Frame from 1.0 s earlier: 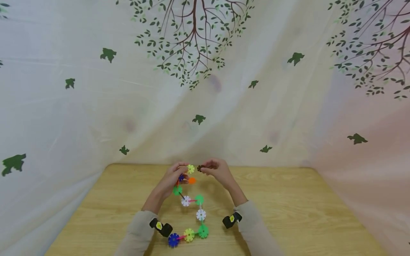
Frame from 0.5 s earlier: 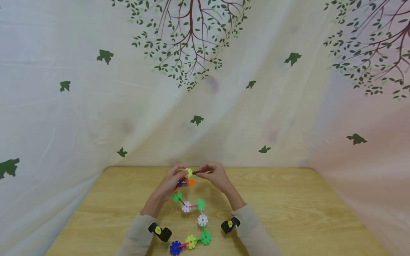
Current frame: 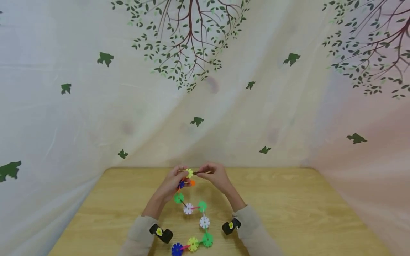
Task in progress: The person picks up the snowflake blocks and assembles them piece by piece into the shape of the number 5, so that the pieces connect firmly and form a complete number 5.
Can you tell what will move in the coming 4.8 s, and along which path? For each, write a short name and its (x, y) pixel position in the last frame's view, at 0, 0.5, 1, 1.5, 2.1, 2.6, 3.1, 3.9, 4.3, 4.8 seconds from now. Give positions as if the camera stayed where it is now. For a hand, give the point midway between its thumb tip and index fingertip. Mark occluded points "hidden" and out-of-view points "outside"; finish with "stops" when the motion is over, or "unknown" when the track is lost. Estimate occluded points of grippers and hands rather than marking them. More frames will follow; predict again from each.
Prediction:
multicolored snowflake block chain: (188, 209) (189, 209) (189, 210) (186, 210) (187, 209) (189, 209) (191, 209) (193, 211) (195, 212) (197, 211)
orange snowflake block: (192, 183) (192, 183) (192, 183) (192, 183) (191, 183) (199, 184) (207, 174) stops
left hand: (190, 170) (191, 172) (190, 173) (187, 172) (186, 172) (190, 172) (193, 172) (195, 174) stops
right hand: (198, 173) (196, 173) (195, 175) (198, 178) (191, 183) (198, 185) (208, 172) stops

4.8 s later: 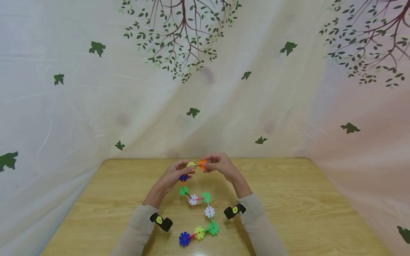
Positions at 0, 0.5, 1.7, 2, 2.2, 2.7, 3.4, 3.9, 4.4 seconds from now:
multicolored snowflake block chain: (193, 200) (202, 191) (204, 190) (203, 188) (203, 188) (202, 187) (202, 186) (202, 186) (206, 190)
dark brown snowflake block: (197, 166) (209, 159) (223, 174) (228, 180) (229, 184) (228, 193) (227, 196) (227, 198) (217, 215)
orange snowflake block: (203, 165) (215, 159) (228, 178) (232, 186) (231, 191) (228, 201) (225, 203) (225, 206) (211, 220)
left hand: (194, 165) (189, 173) (183, 201) (178, 190) (177, 184) (179, 174) (175, 180) (179, 195) (183, 182)
right hand: (203, 162) (214, 157) (229, 178) (233, 186) (234, 192) (231, 202) (229, 183) (223, 183) (227, 201)

